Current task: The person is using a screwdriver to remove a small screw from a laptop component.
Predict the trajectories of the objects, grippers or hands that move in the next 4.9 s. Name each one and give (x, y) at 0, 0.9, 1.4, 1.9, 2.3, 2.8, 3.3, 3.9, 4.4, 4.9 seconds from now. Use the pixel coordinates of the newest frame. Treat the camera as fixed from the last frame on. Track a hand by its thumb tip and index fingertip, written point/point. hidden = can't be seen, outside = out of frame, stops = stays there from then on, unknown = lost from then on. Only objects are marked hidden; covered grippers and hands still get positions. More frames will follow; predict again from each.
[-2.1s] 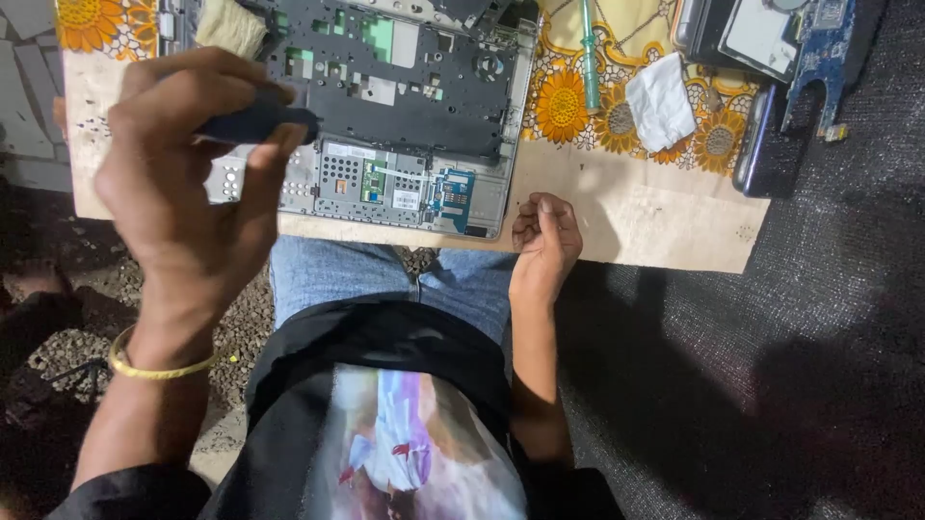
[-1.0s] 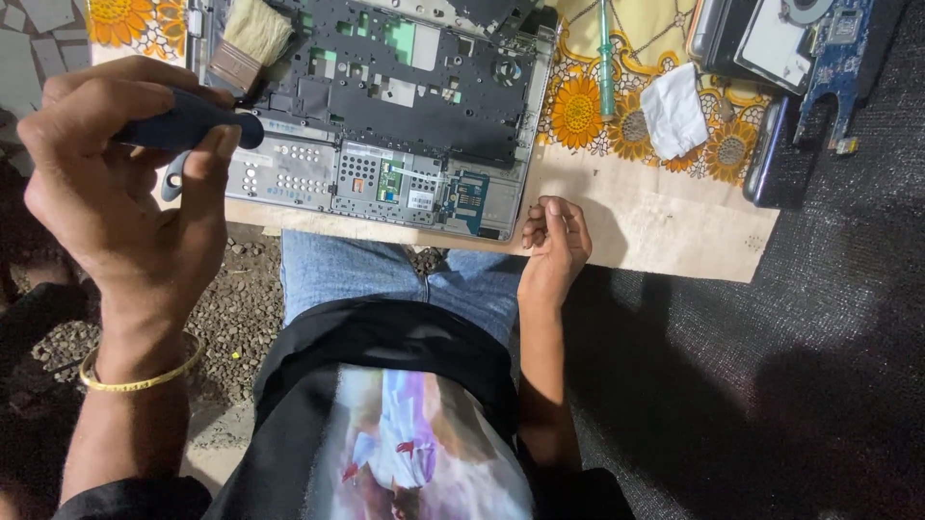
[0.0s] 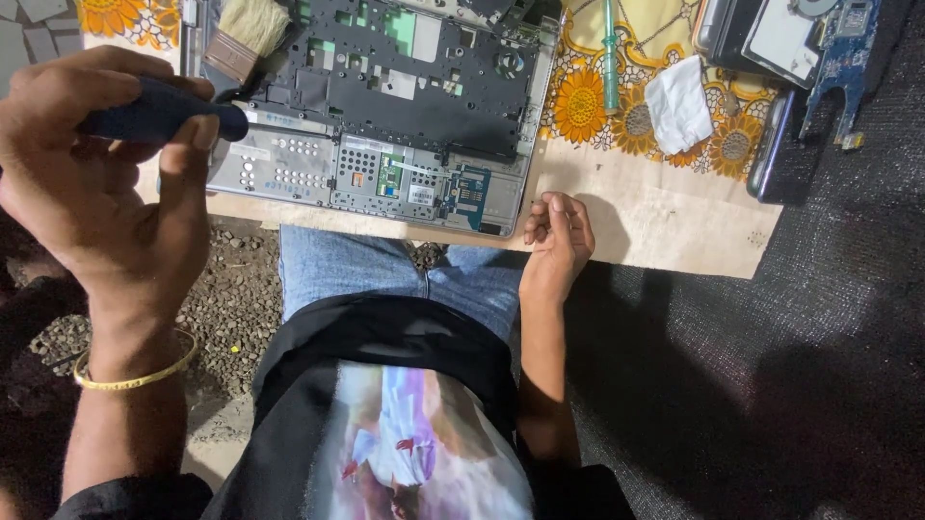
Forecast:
blue-handled screwdriver: (195, 117) (211, 123) (229, 138) (228, 234) (229, 238) (235, 243) (237, 240) stops
left hand: (195, 109)/(122, 98) (216, 118)/(152, 105) (264, 136)/(239, 144) (241, 259)/(150, 264) (243, 268)/(144, 259) (250, 271)/(149, 283) (241, 259)/(165, 283) (238, 259)/(127, 258) (237, 247)/(114, 263) (231, 261)/(112, 268)
right hand: (555, 202)/(547, 200) (555, 201)/(549, 202) (553, 203)/(546, 202) (423, 200)/(409, 187) (428, 199)/(417, 193) (431, 203)/(423, 195) (437, 203)/(429, 195) (439, 191)/(431, 185) (442, 195)/(433, 189) (444, 199)/(438, 191)

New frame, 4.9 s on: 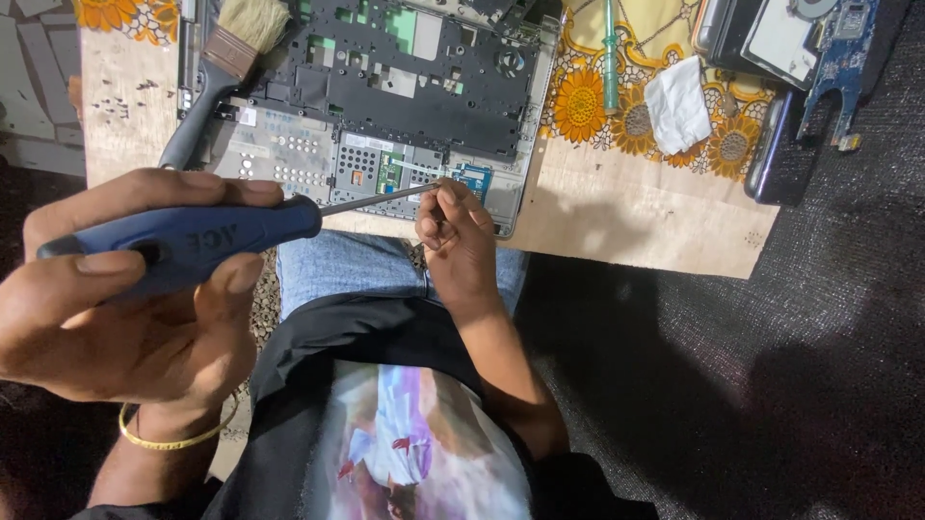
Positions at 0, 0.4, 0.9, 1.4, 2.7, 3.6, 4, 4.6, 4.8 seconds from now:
left hand: (232, 257)/(114, 262) (221, 251)/(94, 263) (210, 252)/(66, 256) (239, 242)/(91, 233) (219, 230)/(62, 207) (214, 226)/(59, 240) (215, 227)/(57, 244) (221, 231)/(70, 232) (220, 230)/(69, 235)
right hand: (443, 197)/(438, 189) (447, 200)/(433, 195) (461, 199)/(450, 222) (460, 202)/(448, 221) (462, 200)/(443, 204) (453, 201)/(453, 194) (456, 200)/(450, 194) stops

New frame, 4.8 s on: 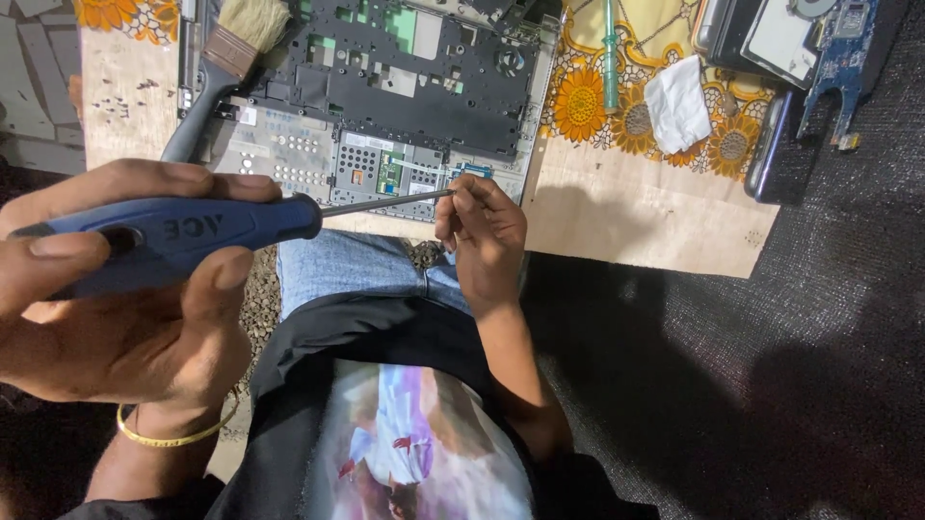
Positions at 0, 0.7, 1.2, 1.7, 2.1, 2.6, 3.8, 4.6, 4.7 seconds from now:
blue-handled screwdriver: (234, 225) (234, 217) (174, 180) (165, 188) (142, 173) (135, 136) (185, 102) (204, 114) (208, 116)
left hand: (223, 229)/(76, 233) (222, 227)/(57, 228) (111, 194)/(83, 175) (79, 189)/(58, 167) (42, 185)/(23, 167) (127, 136)/outside (196, 95)/(91, 65) (212, 111)/(120, 85) (217, 111)/(131, 89)

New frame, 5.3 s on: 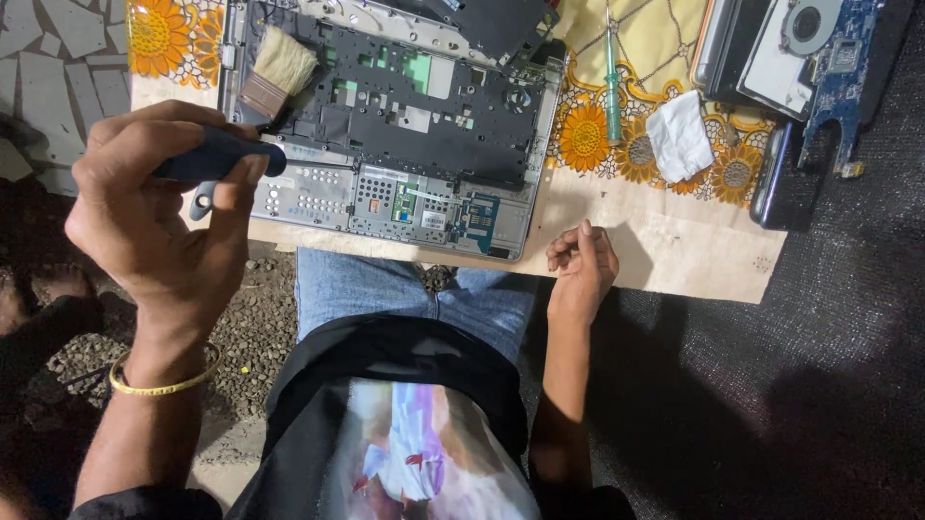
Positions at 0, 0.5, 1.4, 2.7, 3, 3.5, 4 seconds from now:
blue-handled screwdriver: (240, 157) (241, 156) (319, 179) (299, 147) (299, 137) (300, 120) (300, 103)
left hand: (250, 151)/(194, 138) (252, 152)/(189, 138) (343, 201)/(351, 108) (318, 154)/(347, 97) (321, 157)/(339, 74) (372, 163)/(367, 90) (313, 102)/(333, 65)
right hand: (584, 225)/(573, 242) (584, 224)/(570, 242) (366, 210)/(351, 126) (342, 152)/(343, 140) (324, 171)/(336, 124) (340, 124)/(358, 129) (321, 114)/(341, 90)

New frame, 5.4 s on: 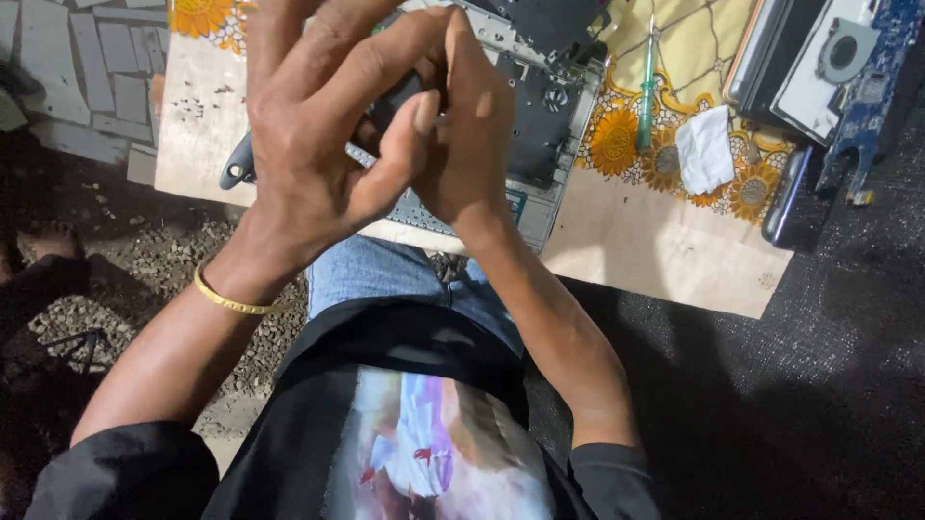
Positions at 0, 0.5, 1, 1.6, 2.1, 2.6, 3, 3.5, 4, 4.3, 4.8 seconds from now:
blue-handled screwdriver: (390, 104) (393, 105) (374, 84) (231, 205) (299, 256) (317, 265) (318, 249) (318, 229) (318, 232) (318, 231) (398, 259)
small metal piece: hidden hidden hidden hidden hidden hidden hidden hidden (744, 156) (739, 183) (641, 251)
left hand: (421, 99)/(438, 31) (416, 114)/(406, 42) (396, 84)/(398, 53) (169, 97)/(199, 110) (282, 176)/(288, 165) (344, 202)/(328, 186) (345, 203)/(332, 186) (348, 202)/(333, 190) (350, 207)/(333, 194) (350, 206)/(336, 193) (427, 274)/(438, 251)
right hand: (396, 71)/(411, 45) (377, 109)/(397, 94) (383, 132)/(401, 48) (553, 473)/(487, 473) (466, 458)/(438, 456) (558, 250)/(556, 230) (576, 231)/(576, 218) (656, 151)/(660, 152) (737, 160)/(750, 152) (741, 181)/(727, 175) (629, 258)/(621, 241)

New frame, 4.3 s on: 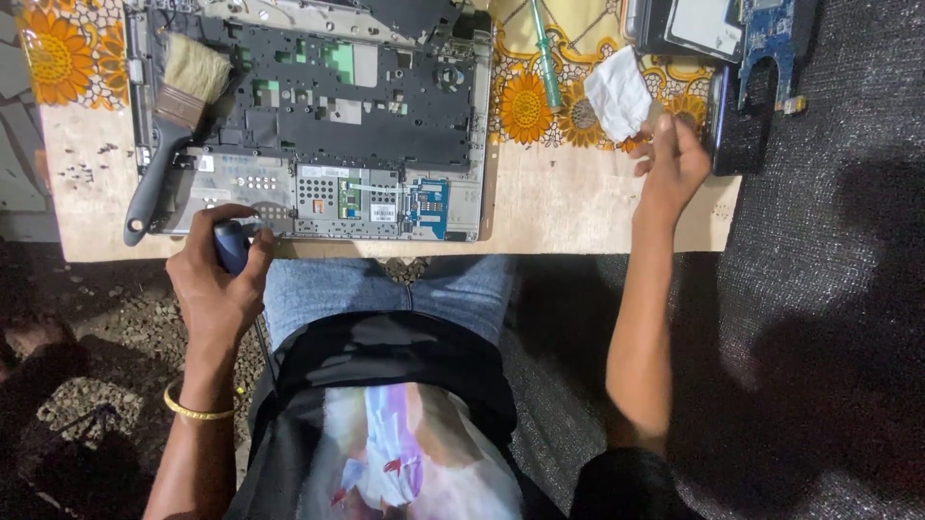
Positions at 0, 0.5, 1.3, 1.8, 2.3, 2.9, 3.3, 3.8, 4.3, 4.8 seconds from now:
blue-handled screwdriver: (238, 263) (314, 274) (417, 305) (332, 291) (325, 301) (360, 260) (370, 253) (218, 321) (223, 346) (254, 318)
small metal piece: (653, 118) (537, 212) (445, 269) (470, 236) (661, 163) (644, 158) stops
left hand: (265, 231)/(251, 221) (351, 282)/(354, 257) (439, 276)/(442, 278) (396, 282)/(393, 288) (378, 319)/(376, 313) (411, 237)/(408, 237) (377, 217)/(383, 210) (295, 277)/(301, 281) (46, 466)/(98, 429) (140, 406)/(167, 370)
right hand: (663, 116)/(651, 113) (553, 220)/(544, 204) (462, 277)/(465, 266) (488, 248)/(490, 239) (655, 171)/(667, 169) (474, 222)/(469, 208) (393, 207)/(390, 196) (425, 211)/(407, 234) (424, 241)/(414, 266) (420, 235)/(408, 254)

